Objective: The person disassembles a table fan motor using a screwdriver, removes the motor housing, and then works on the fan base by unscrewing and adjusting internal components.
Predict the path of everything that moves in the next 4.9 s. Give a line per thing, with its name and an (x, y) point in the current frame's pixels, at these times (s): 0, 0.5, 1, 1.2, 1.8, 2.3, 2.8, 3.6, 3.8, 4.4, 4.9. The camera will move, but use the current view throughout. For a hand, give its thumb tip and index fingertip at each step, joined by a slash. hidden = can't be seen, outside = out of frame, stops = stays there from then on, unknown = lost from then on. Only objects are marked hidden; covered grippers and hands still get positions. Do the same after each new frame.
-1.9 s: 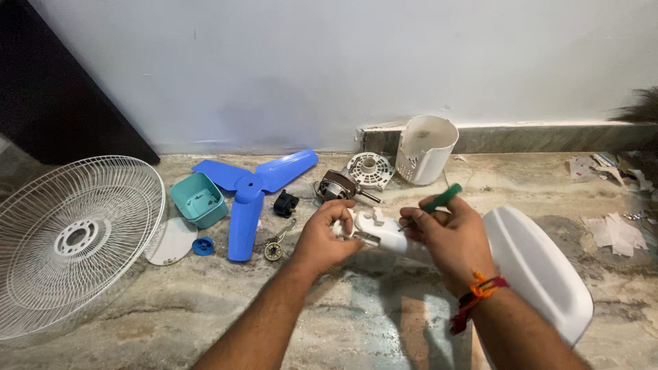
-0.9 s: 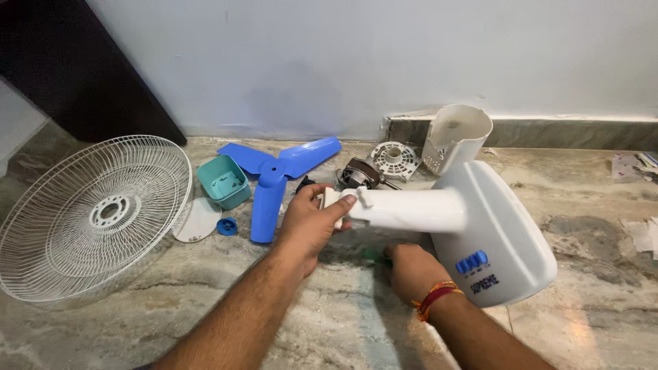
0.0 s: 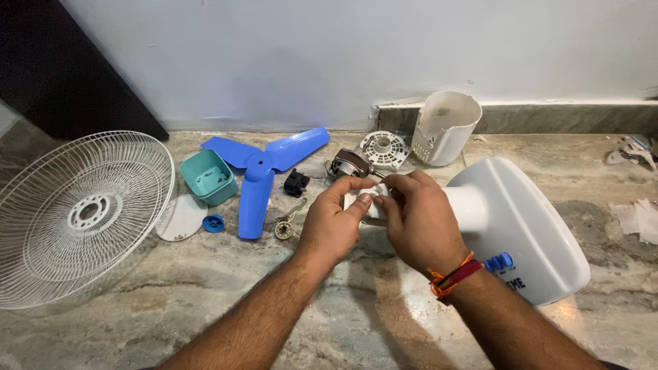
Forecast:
white fan base with neck: (485, 216) (493, 217) (503, 224) (502, 220) (510, 224) (510, 223) (507, 224) (503, 223) (500, 223) (505, 225) (508, 223)
small white wing knob bolt: (377, 192) (377, 196) (374, 200) (373, 203) hidden hidden (380, 204) (392, 207) (377, 204) (381, 208) (384, 212)
left hand: (369, 196)/(374, 187) (370, 199)/(375, 190) (370, 204)/(377, 196) (370, 206)/(377, 199) (369, 200)/(381, 201) (372, 202)/(383, 200) (370, 201)/(382, 199) (370, 207)/(375, 202) (372, 211)/(375, 204) (372, 206)/(378, 205) (370, 211)/(380, 204)
right hand: (381, 201)/(388, 187) (389, 201)/(372, 183) (389, 205)/(371, 195) (395, 208)/(370, 196) (377, 198)/(404, 200) (393, 213)/(389, 190) (377, 211)/(388, 201) (403, 202)/(390, 186) (380, 208)/(388, 196) (391, 211)/(378, 208) (381, 217)/(372, 205)

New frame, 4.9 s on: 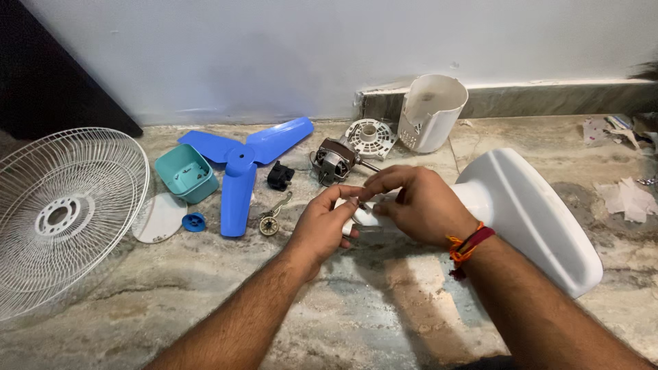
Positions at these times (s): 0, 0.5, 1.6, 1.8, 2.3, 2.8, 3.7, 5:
small white wing knob bolt: (368, 203) (371, 198) (373, 191) (383, 192) (372, 200) (380, 198) (375, 193) (379, 191)
left hand: (354, 203)/(364, 196) (359, 212)/(364, 194) (356, 201)/(367, 192) (359, 205)/(366, 192) (361, 205)/(368, 193) (387, 205)/(384, 183) (357, 187)/(374, 209) (355, 189)/(365, 180)
right hand: (366, 209)/(355, 198) (380, 206)/(368, 187) (382, 192)/(366, 187) (404, 189)/(387, 180) (395, 190)/(371, 189) (403, 191)/(389, 190) (401, 198)/(381, 187) (406, 187)/(389, 187)

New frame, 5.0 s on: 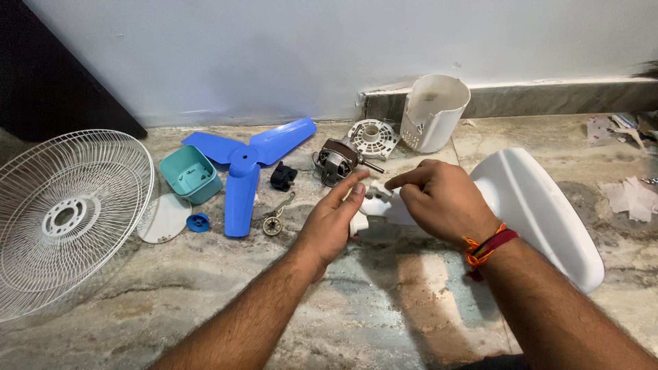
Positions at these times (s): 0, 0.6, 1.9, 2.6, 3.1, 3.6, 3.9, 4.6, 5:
left hand: (356, 187)/(366, 179) (371, 215)/(367, 183) (371, 217)/(372, 181) (369, 218)/(371, 183) (372, 219)/(374, 182) (374, 206)/(373, 189) (373, 207)/(374, 188) (374, 205)/(374, 188) (365, 221)/(361, 190)
right hand: (407, 185)/(390, 185) (407, 191)/(394, 191) (393, 195)/(381, 201) (394, 198)/(386, 202) (400, 194)/(390, 201) (399, 193)/(389, 201) (396, 190)/(384, 191) (391, 199)/(386, 192) (392, 189)/(391, 163)

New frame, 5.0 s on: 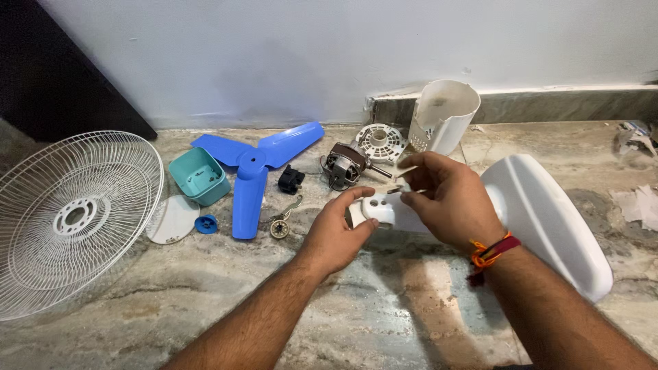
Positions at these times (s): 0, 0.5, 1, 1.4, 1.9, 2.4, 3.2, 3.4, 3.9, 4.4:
white fan base with neck: (509, 212) (487, 214) (480, 215) (480, 215) (474, 214) (475, 214) (491, 211) stops
small white wing knob bolt: (402, 189) (406, 201) (382, 204) (370, 205) (343, 195) (320, 187) stops
left hand: (373, 226)/(371, 195) (363, 243)/(347, 188) (380, 222)/(384, 195) (372, 211)/(372, 202) (299, 197)/(292, 200) (311, 210)/(318, 198) (367, 239)/(355, 197) (367, 227)/(360, 197) (358, 195)/(356, 199) (360, 210)/(356, 212)
right hand: (402, 195)/(401, 169) (411, 208)/(403, 194) (389, 204)/(387, 195) (382, 205)/(381, 206) (390, 229)/(388, 215) (401, 229)/(386, 210) (393, 234)/(377, 181) (387, 237)/(378, 188) (378, 241)/(368, 189) (364, 246)/(367, 197)

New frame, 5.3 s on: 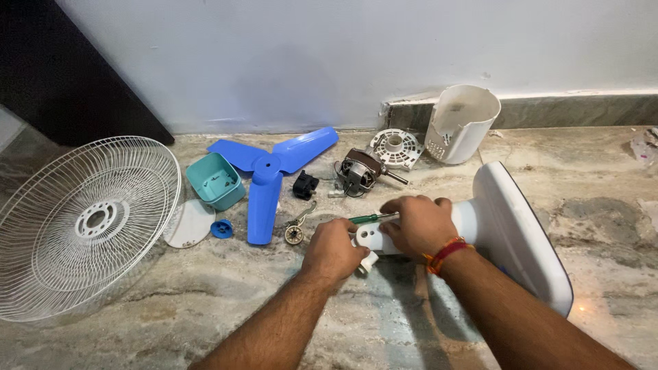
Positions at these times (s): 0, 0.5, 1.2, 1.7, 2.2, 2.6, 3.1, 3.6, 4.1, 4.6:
white fan base with neck: (480, 226) (478, 231) (545, 236) (547, 237) (549, 235) (552, 232) (551, 233) (547, 230) (544, 228) (544, 225)
green-handled screwdriver: (370, 218) (388, 212) (421, 200) (421, 196) (429, 185) (427, 184) (426, 183) (424, 185) (423, 183) (426, 173)
left hand: (367, 254)/(355, 232) (366, 263)/(350, 249) (376, 225)/(376, 222) (390, 212)/(389, 215) (397, 204)/(390, 206) (394, 198)/(389, 199) (394, 197)/(391, 201) (393, 199)/(392, 200) (398, 200)/(393, 205) (397, 202)/(397, 207)
right hand: (386, 230)/(385, 218) (365, 224)/(364, 221) (425, 192)/(431, 163) (422, 193)/(428, 158) (430, 180)/(437, 147) (428, 178)/(438, 143) (431, 178)/(435, 145) (424, 174)/(428, 151) (425, 171)/(436, 148) (419, 176)/(429, 152)

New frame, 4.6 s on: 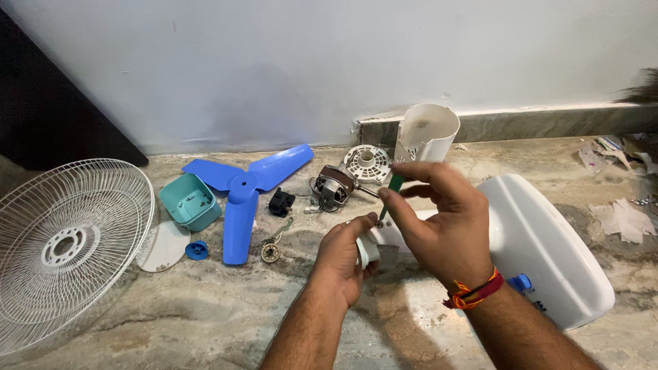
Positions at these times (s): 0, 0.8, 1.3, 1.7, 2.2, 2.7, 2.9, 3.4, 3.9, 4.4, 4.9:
right hand: (387, 195)/(395, 173) (391, 192)/(399, 173) (401, 187)/(399, 167) (400, 189)/(394, 170) (385, 193)/(392, 177) (395, 190)/(394, 164) (384, 194)/(388, 172) (399, 186)/(395, 161) (408, 186)/(410, 156) (409, 179)/(417, 166) (394, 187)/(396, 172)

